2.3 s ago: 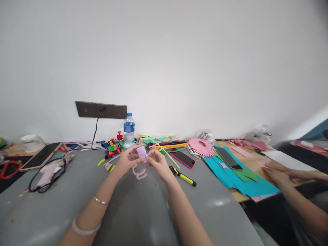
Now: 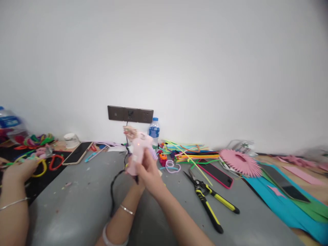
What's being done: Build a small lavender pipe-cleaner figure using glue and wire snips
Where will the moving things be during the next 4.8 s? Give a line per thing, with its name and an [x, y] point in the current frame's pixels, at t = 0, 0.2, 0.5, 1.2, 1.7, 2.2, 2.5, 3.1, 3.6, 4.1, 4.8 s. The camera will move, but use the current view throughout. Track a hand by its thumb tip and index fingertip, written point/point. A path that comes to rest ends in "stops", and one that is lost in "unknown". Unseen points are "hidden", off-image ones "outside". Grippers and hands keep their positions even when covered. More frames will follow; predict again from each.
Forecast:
pink hot glue gun: [137, 148] [185, 161] [189, 170] [179, 173] [179, 174] [178, 175] [182, 173] [95, 157] [98, 172] [100, 172] [100, 172]
curled lavender pipe cleaner: [172, 167] [172, 167] [172, 167] [172, 167] [172, 167] [172, 167] [172, 167] [172, 167] [172, 167] [172, 162] [174, 159]
right hand: [131, 161]/[134, 154] [176, 168]/[173, 165] [183, 178]/[177, 172] [175, 179]/[167, 180] [176, 179]/[171, 185] [173, 179]/[171, 187] [177, 179]/[177, 192] [96, 174]/[101, 155] [102, 189]/[98, 173] [168, 169]/[172, 164] [166, 167]/[169, 169]

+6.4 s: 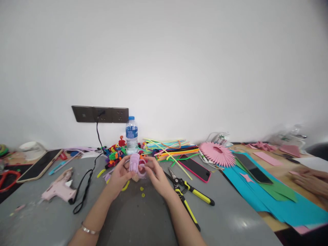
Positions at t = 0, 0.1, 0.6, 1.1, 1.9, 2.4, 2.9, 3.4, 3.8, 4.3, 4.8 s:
lavender pipe-cleaner figure: [134, 163] [132, 161] [126, 157] [129, 159] [118, 154] [134, 162] [136, 164] [137, 162] [141, 165] stops
curled lavender pipe cleaner: [142, 169] [141, 171] [138, 165] [140, 165] [138, 159] [146, 171] [147, 173] [151, 181] [150, 184] stops
left hand: [136, 171]/[135, 157] [133, 168]/[132, 156] [128, 162]/[127, 153] [132, 164]/[129, 154] [122, 156]/[118, 152] [139, 170]/[131, 156] [141, 173]/[133, 157] [140, 172]/[135, 154] [143, 176]/[140, 157] stops
right hand: [146, 167]/[143, 159] [146, 168]/[144, 155] [145, 169]/[140, 172] [144, 169]/[141, 164] [150, 168]/[148, 164] [139, 177]/[141, 157] [144, 168]/[144, 168] [151, 165]/[148, 168] [148, 170]/[148, 172] stops

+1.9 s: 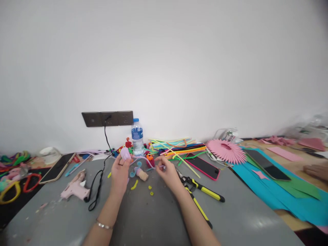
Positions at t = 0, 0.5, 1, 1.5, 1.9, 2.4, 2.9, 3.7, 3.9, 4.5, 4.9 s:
lavender pipe-cleaner figure: [126, 154] [141, 162] [143, 163] [144, 162] [148, 165] stops
curled lavender pipe cleaner: [145, 159] [153, 170] [154, 172] [158, 179] [157, 182] stops
left hand: [129, 157]/[126, 153] [146, 169]/[137, 156] [148, 172]/[139, 157] [147, 171]/[141, 154] [150, 175]/[146, 157] stops
right hand: [157, 167]/[154, 163] [147, 176]/[148, 157] [151, 167]/[151, 167] [157, 164]/[155, 167] [154, 169]/[155, 171] stops

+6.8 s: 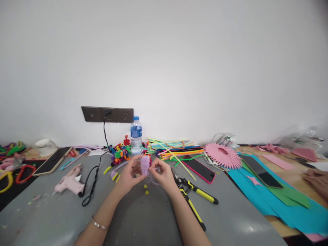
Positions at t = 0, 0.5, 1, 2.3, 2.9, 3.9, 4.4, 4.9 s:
left hand: [146, 175]/[143, 158] [147, 175]/[144, 158] [147, 174]/[144, 157] [147, 174]/[144, 157] [148, 174]/[145, 157] [145, 170]/[144, 158] stops

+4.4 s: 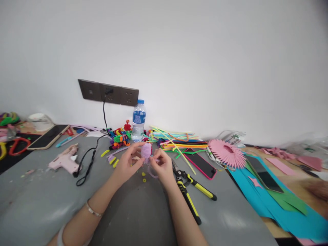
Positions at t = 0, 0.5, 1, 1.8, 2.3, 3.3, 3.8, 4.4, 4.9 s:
left hand: [144, 157]/[145, 144] [144, 157]/[145, 145] [145, 159]/[145, 145] [146, 161]/[146, 144] [147, 165]/[146, 145] stops

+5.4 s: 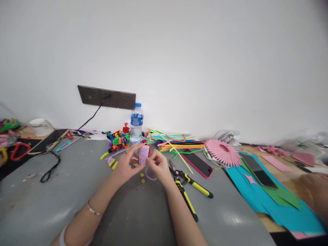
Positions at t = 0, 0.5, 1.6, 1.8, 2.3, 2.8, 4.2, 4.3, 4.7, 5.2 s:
left hand: [145, 164]/[144, 146] [144, 164]/[143, 148] [142, 159]/[143, 147] [142, 159]/[142, 147] [142, 159]/[142, 147] [142, 159]/[143, 148] [142, 158]/[140, 148] [142, 158]/[140, 148] [143, 157]/[139, 148] [141, 156]/[138, 147]

